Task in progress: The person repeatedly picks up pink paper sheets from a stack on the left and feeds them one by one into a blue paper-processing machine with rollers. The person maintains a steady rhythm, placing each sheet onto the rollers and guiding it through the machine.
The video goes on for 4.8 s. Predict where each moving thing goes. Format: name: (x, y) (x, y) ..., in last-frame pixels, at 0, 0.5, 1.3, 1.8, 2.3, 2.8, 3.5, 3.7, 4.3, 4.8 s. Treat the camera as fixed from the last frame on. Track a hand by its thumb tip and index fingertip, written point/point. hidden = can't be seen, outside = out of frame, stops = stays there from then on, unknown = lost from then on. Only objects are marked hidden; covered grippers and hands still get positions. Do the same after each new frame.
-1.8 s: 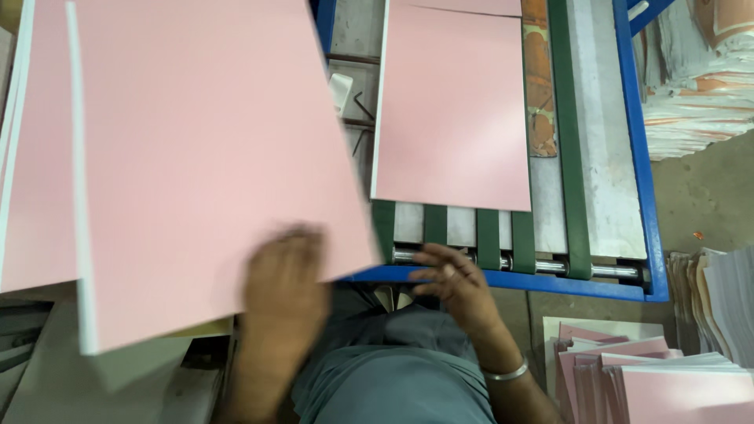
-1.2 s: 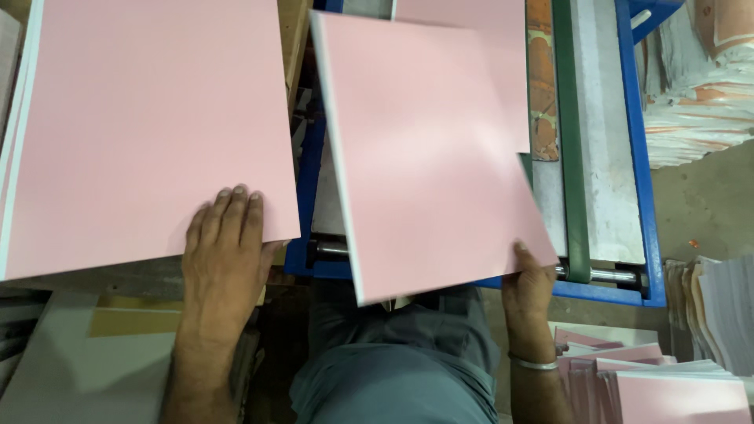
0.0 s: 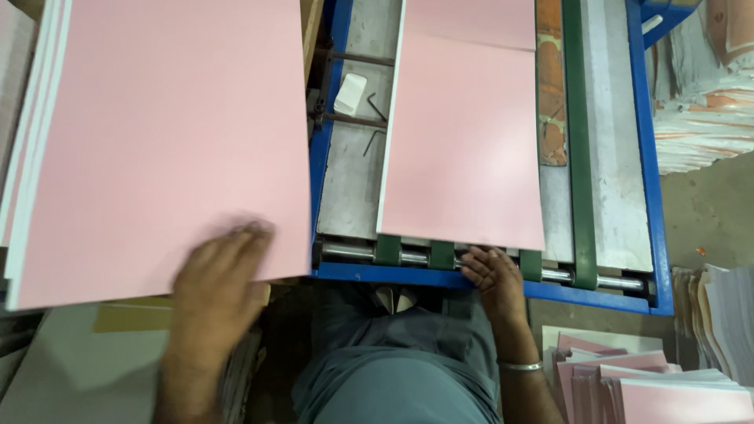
pink paper sheet: (463, 135) (469, 27) (469, 27) (469, 27) (469, 27) hidden hidden hidden hidden hidden
pink paper sheet: (171, 135) (301, 152) (465, 199) (463, 161) (472, 57) (472, 57) (472, 57) (472, 57) (472, 57) hidden
pink paper sheet: hidden (95, 128) (164, 132) (165, 133) (173, 140) (363, 153) (459, 197) (458, 183) (456, 31) (456, 31)
pink paper sheet: hidden hidden hidden hidden hidden (135, 139) (165, 137) (167, 144) (165, 144) (306, 150)
left hand: (259, 270)/(260, 230) (406, 300)/(403, 257) (264, 242)/(269, 230) (274, 267)/(274, 236) (248, 268)/(248, 224) (336, 286)/(317, 242) (269, 266)/(272, 240) (265, 264)/(273, 245) (248, 298)/(250, 249) (412, 322)/(401, 268)
right hand: (495, 250)/(485, 242) (428, 271)/(412, 248) (535, 304)/(536, 294) (529, 251)/(529, 247) (453, 264)/(438, 250) (487, 244)/(489, 229) (522, 309)/(528, 297) (520, 287)/(520, 280) (495, 247)/(481, 239) (425, 272)/(414, 251)

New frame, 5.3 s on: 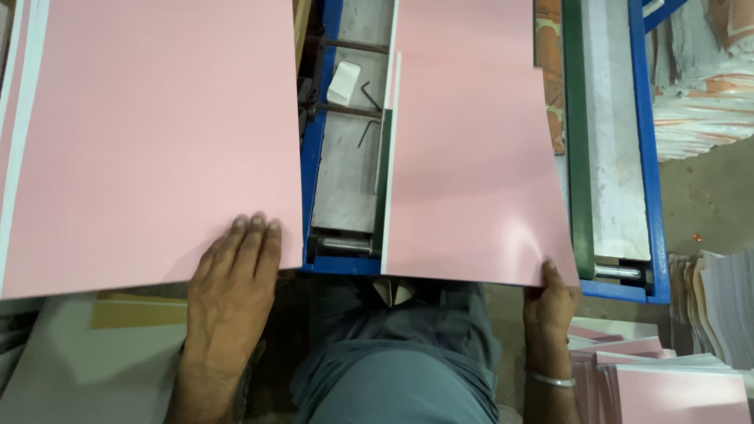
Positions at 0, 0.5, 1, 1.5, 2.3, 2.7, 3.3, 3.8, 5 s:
pink paper sheet: (474, 167) (461, 181) (463, 134) (460, 34) (460, 34) (460, 34) hidden hidden hidden
pink paper sheet: (159, 135) (164, 137) (171, 145) (205, 144) (467, 187) (465, 178) (463, 103) outside outside
pink paper sheet: hidden hidden hidden (36, 193) (152, 130) (163, 118) (156, 119) (265, 133) (498, 169)
pink paper sheet: hidden hidden hidden hidden hidden hidden hidden (65, 150) (195, 131)
left hand: (265, 258)/(270, 227) (281, 276)/(273, 238) (228, 282)/(225, 241) (287, 276)/(286, 234) (264, 256)/(265, 234) (251, 260)/(249, 239) (241, 275)/(248, 243) (347, 285)/(343, 240) (299, 273)/(301, 247)
right hand: (549, 261)/(554, 250) (532, 288)/(529, 284) (503, 246)/(494, 239) (424, 280)/(405, 257) (530, 288)/(535, 279) (528, 280)/(531, 275) (510, 222)/(500, 219) (418, 291)/(393, 265) (534, 264)/(526, 267)

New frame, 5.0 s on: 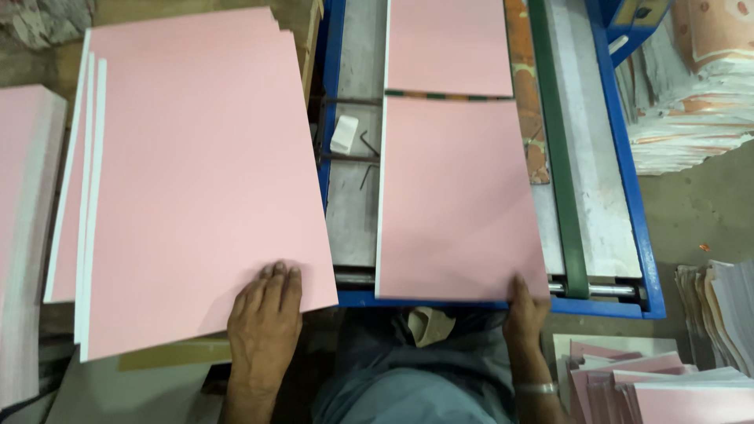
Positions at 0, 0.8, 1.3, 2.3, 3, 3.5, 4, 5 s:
pink paper sheet: (457, 191) (430, 36) (430, 36) (430, 36) (430, 36) hidden hidden hidden
pink paper sheet: (200, 183) (203, 198) (396, 165) (448, 173) (413, 45) stops
pink paper sheet: hidden hidden (169, 188) (198, 188) (280, 195) (443, 170) (445, 206) (426, 54)
pink paper sheet: hidden hidden hidden hidden (124, 187) (180, 169) (185, 170) (216, 174)
left hand: (295, 296)/(295, 272) (253, 311)/(250, 281) (308, 317)/(289, 279) (271, 305)/(277, 279) (386, 316)/(377, 268) (276, 280)/(278, 250) (288, 293)/(283, 260) (321, 294)/(314, 265)
right hand: (519, 275)/(513, 279) (446, 273)/(433, 259) (493, 236)/(489, 237) (514, 246)/(517, 243) (402, 298)/(388, 273) (523, 241)/(532, 231) (519, 304)/(523, 294) (417, 294)/(396, 277)

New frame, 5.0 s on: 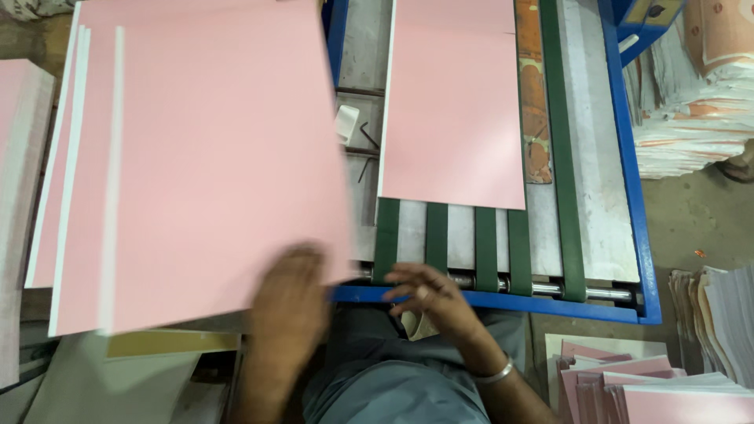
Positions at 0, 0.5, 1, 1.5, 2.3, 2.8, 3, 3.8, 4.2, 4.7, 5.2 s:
pink paper sheet: (224, 159) (419, 160) (460, 204) (460, 157) (456, 41) (456, 41) (456, 41) (456, 41) (456, 41) hidden hidden
pink paper sheet: (89, 177) (185, 158) (192, 164) (199, 173) (351, 156) (472, 185) (462, 214) (460, 138) (448, 39) stops
pink paper sheet: hidden hidden hidden hidden (160, 164) (181, 147) (185, 151) (191, 146) (282, 174) (455, 173) (451, 210)
pink paper sheet: hidden hidden hidden hidden hidden hidden hidden hidden (97, 149) (159, 140) (164, 147)
left hand: (325, 285)/(318, 256) (303, 291)/(284, 253) (269, 286)/(272, 257) (277, 299)/(279, 261) (370, 303)/(351, 257) (285, 269)/(275, 246) (277, 271)/(269, 243) (264, 278)/(261, 242) (389, 304)/(379, 257) (269, 251)/(254, 223) (257, 247)/(254, 236)
right hand: (421, 291)/(400, 271) (509, 240)/(511, 230) (526, 302)/(532, 289) (510, 245)/(511, 238) (454, 253)/(448, 242) (533, 274)/(539, 265) (526, 310)/(531, 300) (479, 254)/(470, 246) (411, 268)/(399, 251) (536, 252)/(542, 243) (525, 305)/(530, 294)

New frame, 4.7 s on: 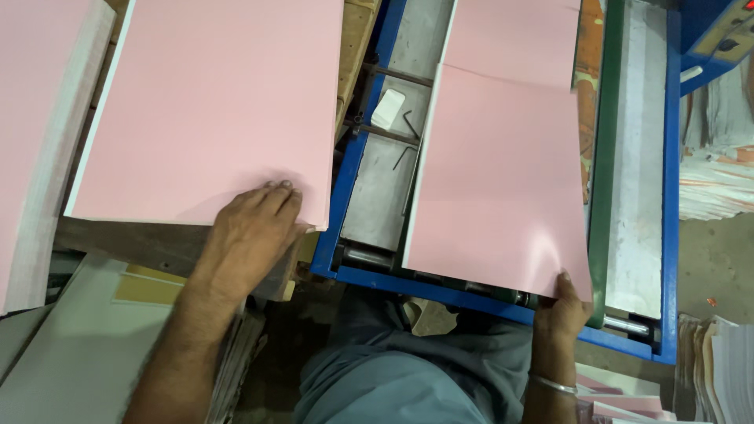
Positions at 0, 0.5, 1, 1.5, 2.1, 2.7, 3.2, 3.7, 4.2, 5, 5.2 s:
pink paper sheet: (501, 179) (492, 216) (508, 162) (561, 35) (561, 35) (561, 35) (561, 35) hidden hidden hidden hidden
pink paper sheet: (218, 100) (224, 108) (250, 106) (290, 126) (489, 165) (494, 205) (503, 151) (550, 39) stops
pink paper sheet: hidden hidden hidden (152, 106) (229, 102) (242, 112) (250, 108) (331, 145) (475, 168) (509, 181) (508, 157)
pink paper sheet: hidden hidden hidden hidden hidden hidden hidden (173, 106) (239, 103) (247, 114) (245, 114)
left hand: (304, 227)/(293, 197) (294, 222)/(294, 211) (310, 253)/(314, 228) (331, 260)/(343, 225) (315, 239)/(311, 204) (304, 234)/(314, 224) (311, 259)/(317, 226) (395, 282)/(404, 248) (320, 251)/(311, 208) (307, 241)/(302, 224) (309, 244)/(303, 225)
right hand: (564, 272)/(571, 263) (543, 323)/(549, 313) (537, 258)/(536, 252) (472, 277)/(455, 257) (549, 265)/(553, 256) (543, 312)/(541, 308) (529, 257)/(517, 252) (450, 292)/(430, 263) (547, 272)/(552, 259) (554, 281)/(557, 272) (548, 249)/(554, 244)

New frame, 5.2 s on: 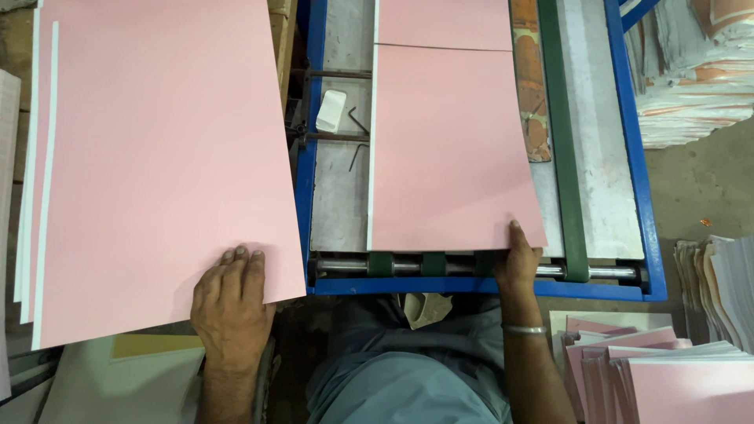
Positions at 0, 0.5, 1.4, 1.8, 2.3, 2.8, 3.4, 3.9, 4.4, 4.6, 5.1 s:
pink paper sheet: (450, 144) (436, 31) (436, 31) (436, 31) (436, 31) hidden hidden hidden hidden hidden hidden
pink paper sheet: (165, 159) (159, 157) (456, 181) (446, 178) (453, 127) (444, 27) (444, 27) (444, 27) (444, 27) hidden hidden
pink paper sheet: hidden hidden (132, 164) (149, 155) (174, 154) (316, 171) (467, 163) (453, 177) (442, 126) (432, 93) (432, 93)
pink paper sheet: hidden hidden hidden hidden hidden (109, 155) (160, 151) (159, 160) (162, 158) (153, 160) (324, 153)
left hand: (267, 272)/(256, 255) (238, 276)/(234, 247) (256, 264)/(254, 246) (253, 265)/(254, 256) (263, 294)/(260, 258) (381, 299)/(377, 263) (270, 271)/(262, 243) (257, 263)/(254, 249) (262, 294)/(261, 257) (233, 275)/(231, 242) (370, 294)/(347, 251)
right hand: (515, 223)/(521, 216) (472, 248)/(459, 238) (531, 265)/(538, 253) (518, 275)/(520, 267) (495, 229)/(483, 227) (406, 289)/(389, 265) (539, 252)/(543, 242) (527, 276)/(530, 266) (493, 237)/(483, 232) (466, 251)/(455, 241) (453, 247)/(444, 237)

